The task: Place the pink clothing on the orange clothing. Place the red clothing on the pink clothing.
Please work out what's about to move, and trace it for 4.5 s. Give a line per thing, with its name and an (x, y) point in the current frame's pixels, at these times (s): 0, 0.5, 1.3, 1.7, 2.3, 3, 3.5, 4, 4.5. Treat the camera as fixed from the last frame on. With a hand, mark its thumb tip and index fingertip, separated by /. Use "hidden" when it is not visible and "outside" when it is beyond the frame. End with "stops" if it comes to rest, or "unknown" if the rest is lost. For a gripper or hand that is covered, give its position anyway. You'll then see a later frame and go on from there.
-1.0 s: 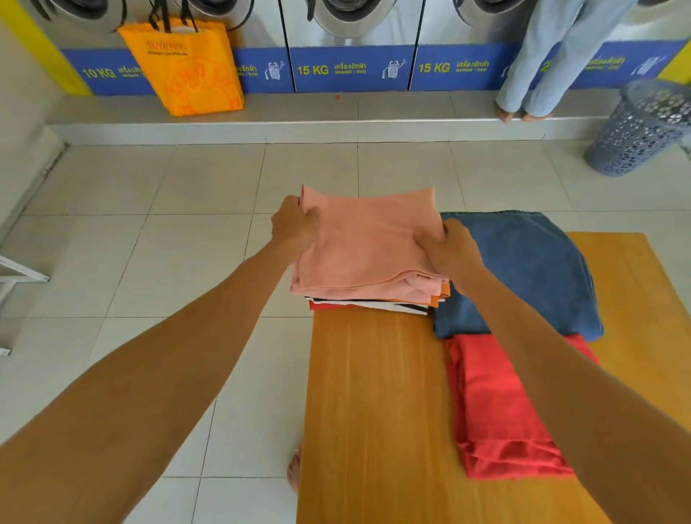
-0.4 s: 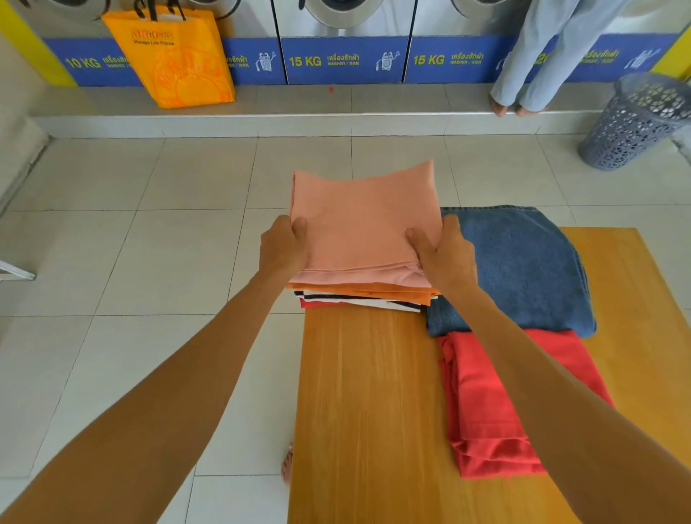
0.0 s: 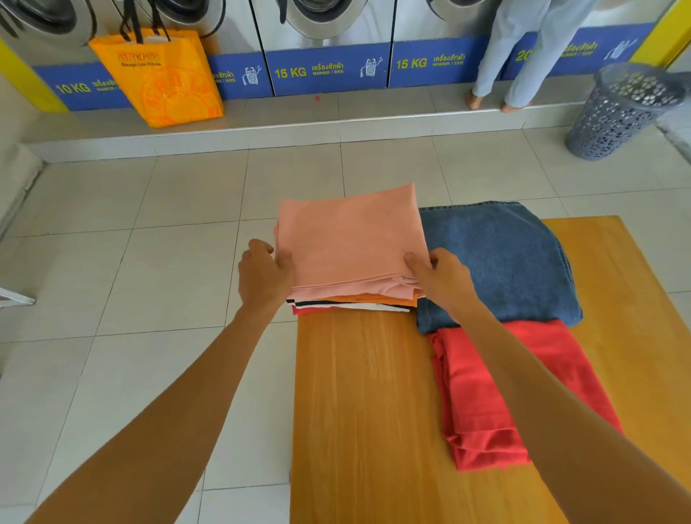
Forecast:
folded pink clothing: (351, 242) (357, 285) stops
folded red clothing: (507, 389) (507, 389) (428, 396) (341, 237) (349, 223) (358, 220) (347, 225) (352, 226) (346, 223)
left hand: (282, 249)/(268, 251) (420, 375)/(411, 373) (379, 388)/(381, 387) (280, 226)/(274, 221) (312, 240)/(306, 214) (294, 229)/(285, 220) (268, 264)/(271, 260) (285, 270)/(294, 265) (316, 219)/(330, 205)
right hand: (410, 254)/(423, 269) (555, 364)/(592, 354) (484, 388)/(475, 381) (394, 218)/(396, 218) (397, 220)/(407, 202) (320, 256)/(319, 234) (330, 268)/(343, 252) (396, 260)/(417, 251) (355, 185)/(354, 172)

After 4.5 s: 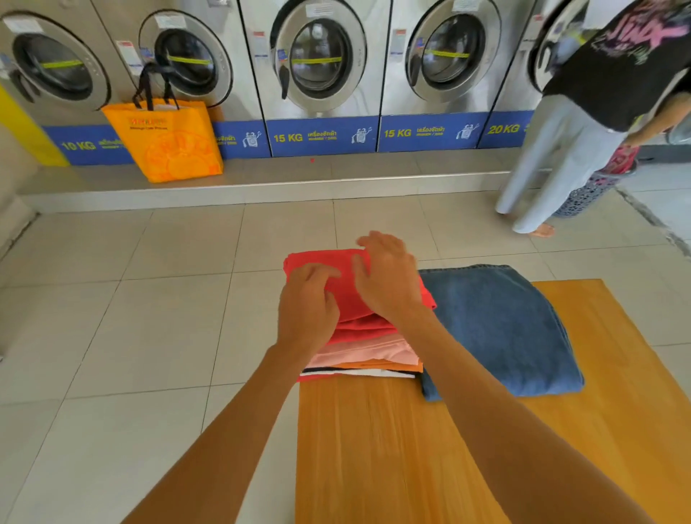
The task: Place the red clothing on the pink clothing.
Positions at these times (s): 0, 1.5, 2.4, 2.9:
left hand: (323, 288)/(337, 274) (325, 277)/(304, 262) (337, 277)/(332, 253) (349, 285)/(338, 260)
right hand: (361, 256)/(359, 242) (399, 265)/(407, 264) (359, 279)/(359, 263) (369, 279)/(384, 259)

